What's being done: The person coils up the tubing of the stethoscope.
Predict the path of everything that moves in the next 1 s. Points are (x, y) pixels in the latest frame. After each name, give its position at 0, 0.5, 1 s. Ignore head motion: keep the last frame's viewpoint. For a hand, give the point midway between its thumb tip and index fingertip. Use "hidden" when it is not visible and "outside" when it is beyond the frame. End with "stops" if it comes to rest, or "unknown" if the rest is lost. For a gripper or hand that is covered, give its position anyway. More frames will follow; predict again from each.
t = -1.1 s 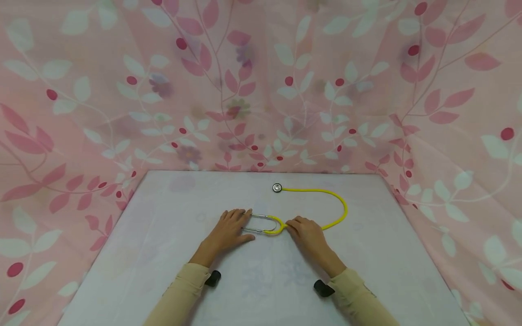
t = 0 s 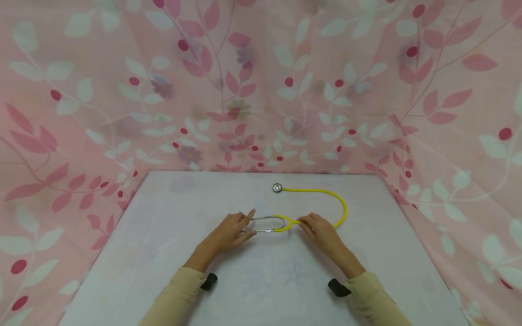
right hand: (297, 226) (307, 230) (302, 209)

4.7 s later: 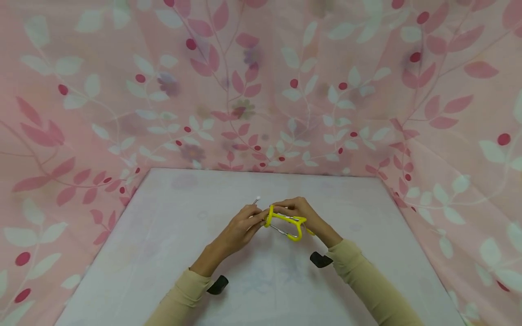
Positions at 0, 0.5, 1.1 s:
yellow stethoscope: (284, 221) (282, 219) (275, 212)
left hand: (266, 219) (265, 217) (258, 210)
right hand: (272, 209) (267, 222) (263, 232)

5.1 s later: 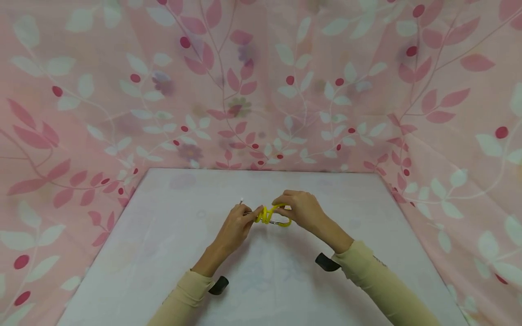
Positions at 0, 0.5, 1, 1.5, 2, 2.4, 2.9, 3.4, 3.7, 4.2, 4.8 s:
right hand: (272, 210) (275, 203) (275, 212) (266, 224) (264, 234) (267, 239) (270, 226) (273, 224) (271, 225) (272, 225) (277, 221)

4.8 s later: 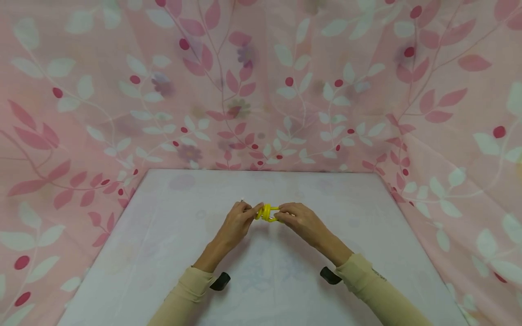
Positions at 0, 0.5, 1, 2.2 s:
right hand: (276, 221) (279, 223) (279, 217) (287, 217)

